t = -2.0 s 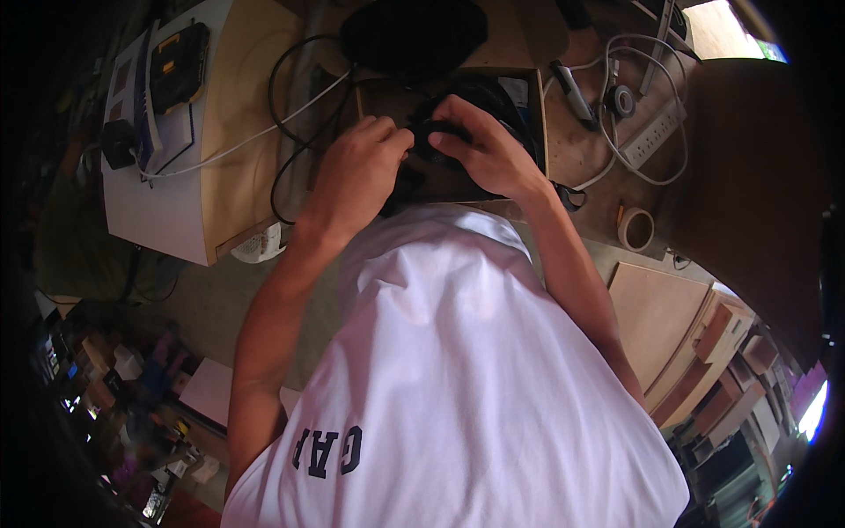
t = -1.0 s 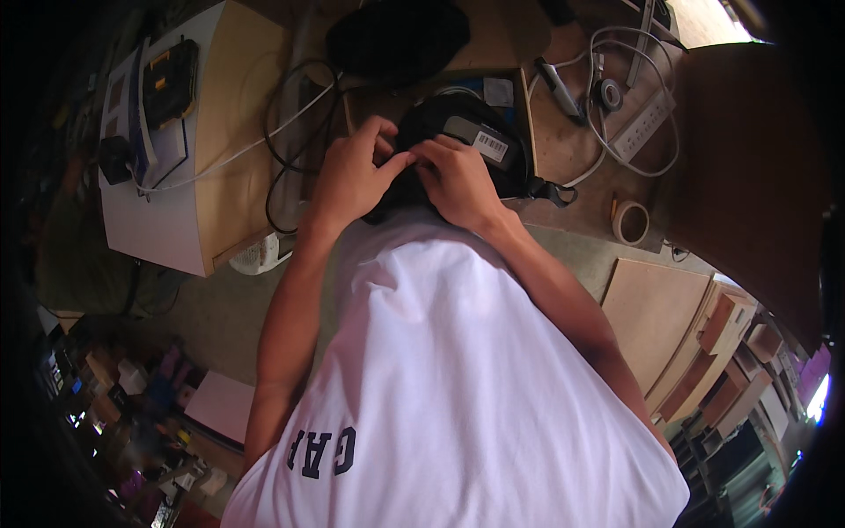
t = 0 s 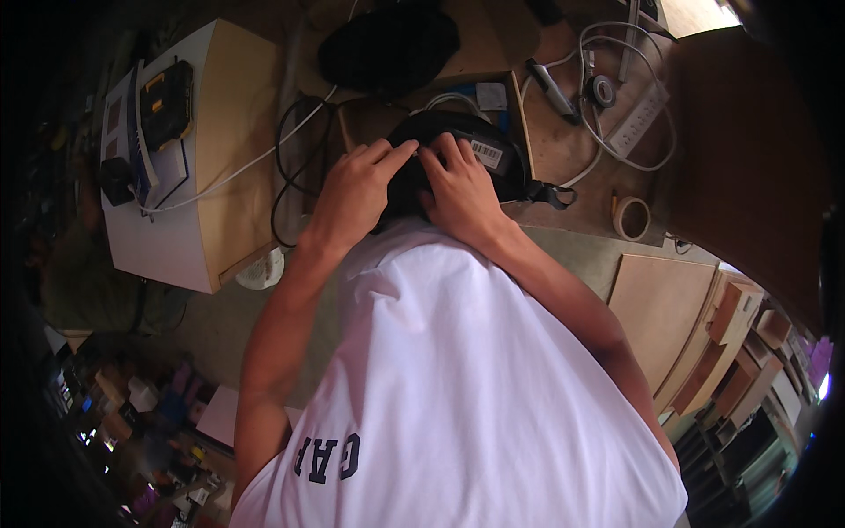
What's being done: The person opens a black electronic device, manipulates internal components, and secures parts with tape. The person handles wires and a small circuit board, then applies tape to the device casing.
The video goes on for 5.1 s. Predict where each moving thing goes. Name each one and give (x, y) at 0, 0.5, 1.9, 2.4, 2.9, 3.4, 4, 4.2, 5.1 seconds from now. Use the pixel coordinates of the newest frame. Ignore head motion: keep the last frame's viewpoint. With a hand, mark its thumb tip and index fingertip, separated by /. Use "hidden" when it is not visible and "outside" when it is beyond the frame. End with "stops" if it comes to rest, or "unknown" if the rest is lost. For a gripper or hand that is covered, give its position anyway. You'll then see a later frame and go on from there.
black electronic device with green and white stickers: (412, 178) (412, 174) (455, 166) (472, 160) (469, 164) (465, 161) stops
black cable with plug: hidden hidden (408, 173) (427, 171) (431, 174) (425, 170) (429, 171) (429, 171) (422, 165)
left hand: (384, 163)/(410, 141) (397, 182)/(400, 153) (425, 176)/(408, 166) (422, 170)/(418, 165) (429, 176)/(423, 174) (421, 177)/(420, 169) (422, 175)/(425, 165) (422, 175)/(424, 164) (415, 176)/(415, 161)
right hand: (427, 190)/(421, 156) (416, 190)/(413, 150) (453, 198)/(448, 140) (490, 188)/(445, 122) (487, 188)/(437, 131) (473, 184)/(438, 129) (467, 189)/(447, 130) (467, 189)/(448, 132) (464, 187)/(449, 119)

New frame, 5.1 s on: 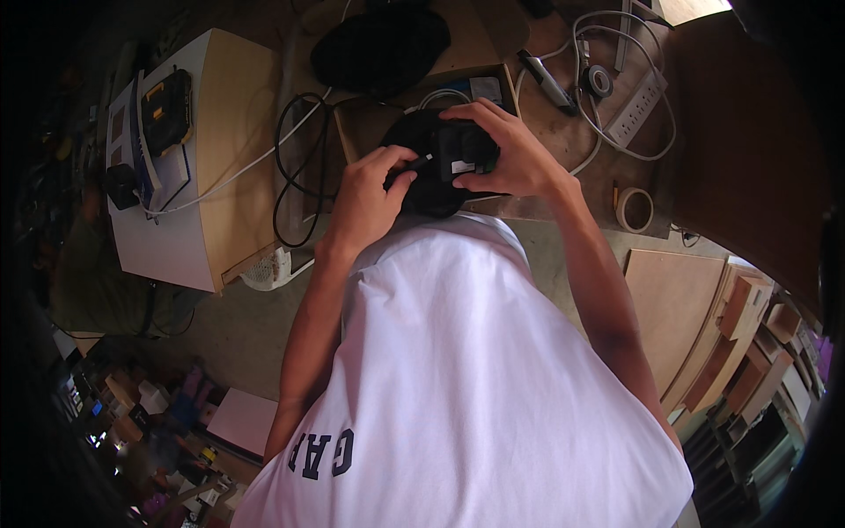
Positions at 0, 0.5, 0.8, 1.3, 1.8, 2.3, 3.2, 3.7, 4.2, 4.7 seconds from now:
black electronic device with green and white stickers: (463, 150) (472, 108) (461, 104) (454, 99) (454, 98) (408, 136) (414, 123) (407, 133) (427, 112) (392, 101)
black cable with plug: (419, 161) (363, 136) (358, 129) (340, 116) (377, 113) (342, 130) (324, 135) (277, 120) (343, 101) hidden
left hand: (411, 172)/(411, 157) (380, 140)/(368, 132) (375, 134)/(374, 125) (356, 119)/(374, 111) (359, 110)/(389, 92) (345, 146)/(348, 124) (329, 147)/(324, 123) (271, 132)/(274, 107) (339, 113)/(349, 101) (368, 73)/(372, 66)
right hand: (460, 182)/(443, 114) (440, 126)/(464, 82) (432, 101)/(454, 73) (432, 98)/(447, 71) (434, 93)/(447, 71) (395, 133)/(400, 111) (403, 127)/(403, 81) (411, 119)/(390, 87) (417, 139)/(395, 72) (370, 86)/(371, 65)

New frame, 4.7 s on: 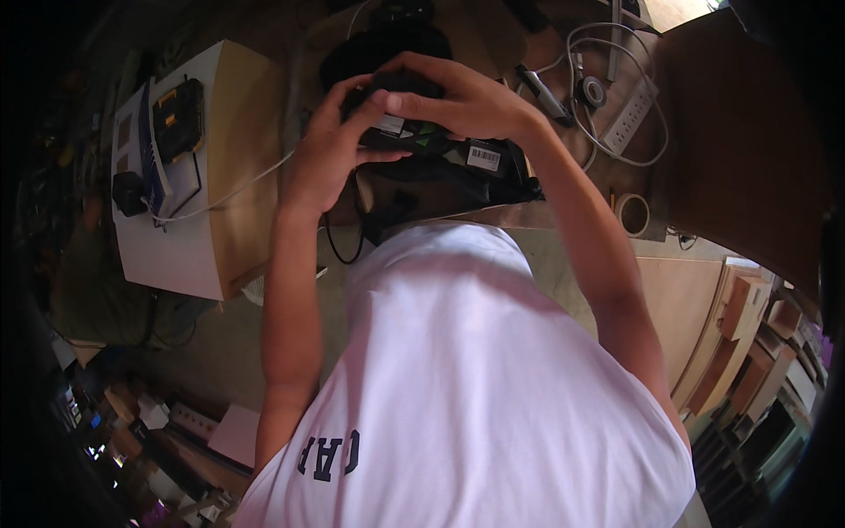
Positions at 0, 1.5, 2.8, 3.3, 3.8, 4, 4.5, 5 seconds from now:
black electronic device with green and white stickers: (400, 114) (399, 146) (394, 150) (411, 155) (435, 154) (431, 149) stops
black cable with plug: hidden (421, 198) (448, 175) (448, 179) (363, 148) (372, 152) (387, 167) (390, 173)
left hand: (379, 87)/(379, 81) (381, 127)/(398, 105) (388, 153)/(383, 135) (409, 176)/(386, 136) (364, 159)/(365, 138) (367, 158)/(380, 143) (375, 170)/(384, 163) (377, 170)/(388, 168)
right hand: (381, 99)/(379, 80) (433, 208)/(435, 199) (434, 192)/(466, 162) (446, 185)/(437, 172) (461, 175)/(451, 159) (459, 168)/(449, 152) (471, 162)/(450, 148) (470, 154)/(443, 144)

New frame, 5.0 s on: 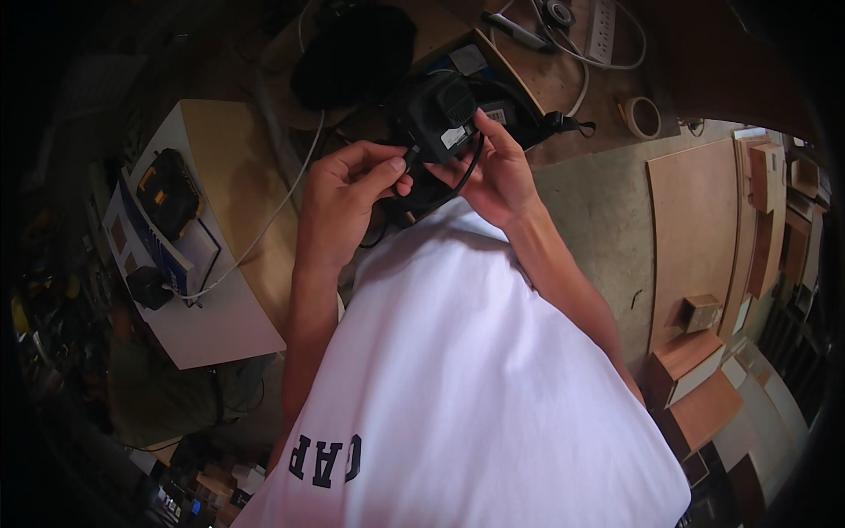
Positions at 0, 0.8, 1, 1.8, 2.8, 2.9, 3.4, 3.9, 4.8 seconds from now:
black electronic device with green and white stickers: (438, 116) (426, 120) (426, 120) (439, 135) (424, 115) (425, 115) (430, 105) (426, 97) (428, 86)
black cable with plug: (411, 157) (406, 168) (405, 167) (449, 186) (437, 165) (437, 164) (447, 153) (450, 143) (458, 130)
left hand: (398, 159)/(406, 153) (400, 164)/(367, 152) (397, 161)/(365, 152) (434, 109)/(456, 112) (364, 84)/(425, 72) (363, 84)/(426, 72) (360, 74)/(445, 73) (356, 70)/(433, 63) (356, 65)/(432, 54)
right hand: (480, 111)/(448, 110) (454, 115)/(440, 107) (451, 117)/(437, 106) (467, 91)/(453, 93) (476, 142)/(469, 145) (476, 148)/(468, 150) (478, 147)/(474, 138) (474, 174)/(479, 162) (466, 155)/(482, 154)

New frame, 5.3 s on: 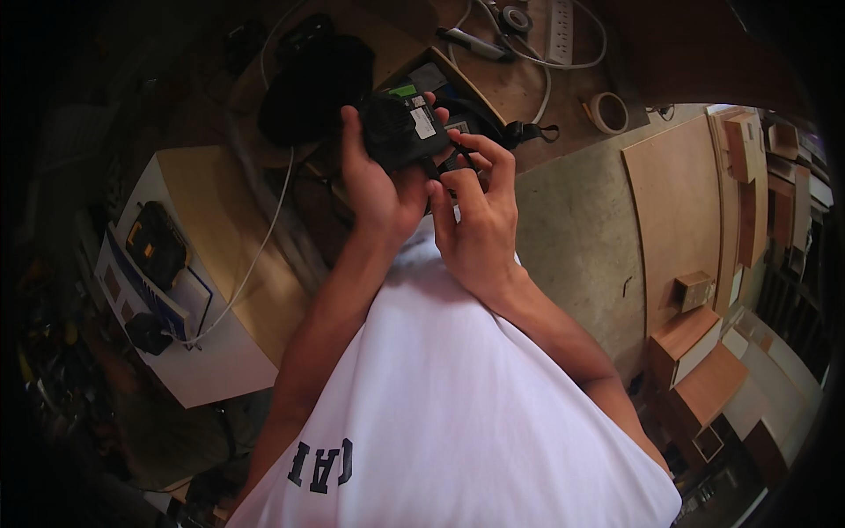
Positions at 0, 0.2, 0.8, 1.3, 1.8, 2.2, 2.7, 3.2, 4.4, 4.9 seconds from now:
black electronic device with green and white stickers: (403, 127) (401, 127) (396, 132) (376, 138) (371, 153) (377, 173) (364, 194) (367, 178) (366, 170) (374, 168)
black cable with plug: (430, 169) (429, 170) (423, 173) (407, 182) (399, 202) (390, 225) (368, 247) (347, 238) (401, 207) (408, 207)
left hand: (332, 110)/(405, 90) (332, 112)/(405, 91) (332, 119)/(396, 95) (309, 126)/(375, 95) (321, 138)/(380, 110) (331, 145)/(406, 133) (322, 161)/(393, 157) (346, 125)/(399, 162) (330, 161)/(369, 138) (325, 160)/(376, 141)
right hand: (435, 184)/(443, 182) (433, 184)/(443, 184) (428, 187)/(437, 184) (436, 166)/(447, 155) (421, 190)/(426, 180) (448, 140)/(433, 155) (397, 149)/(386, 147) (396, 243)/(387, 235) (419, 221)/(421, 198) (415, 221)/(417, 200)

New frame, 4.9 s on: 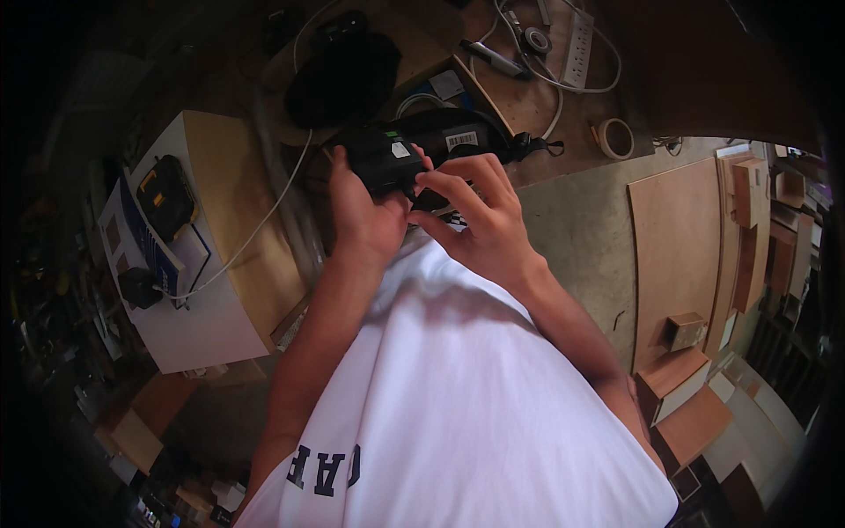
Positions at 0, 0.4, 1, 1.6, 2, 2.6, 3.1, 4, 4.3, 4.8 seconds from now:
black electronic device with green and white stickers: (385, 158) (388, 157) (385, 158) (359, 190) (336, 223) (362, 280) (429, 202) (434, 177) stops
black cable with plug: (412, 197) (417, 189) (412, 195) (367, 238) (326, 276) (369, 327) (467, 229) hidden hidden hidden
roll of masking tape: (614, 139) (614, 139) (614, 139) (614, 139) (613, 140) (433, 144) (477, 143) (457, 108) (465, 115) (458, 118)
left hand: (340, 144)/(391, 133) (337, 144)/(396, 130) (334, 143)/(386, 129) (318, 161)/(374, 165) (313, 178)/(363, 199) (318, 248)/(368, 252) (374, 216)/(421, 174) (396, 210)/(407, 167) (394, 198)/(391, 162) (411, 206)/(403, 155)
right hand: (417, 209)/(421, 187) (423, 199)/(428, 190) (458, 175)/(455, 156) (558, 163)/(560, 158) (615, 166)/(617, 150) (454, 179)/(422, 177) (489, 193)/(469, 185) (463, 212)/(434, 132) (453, 207)/(433, 136) (454, 202)/(444, 151)

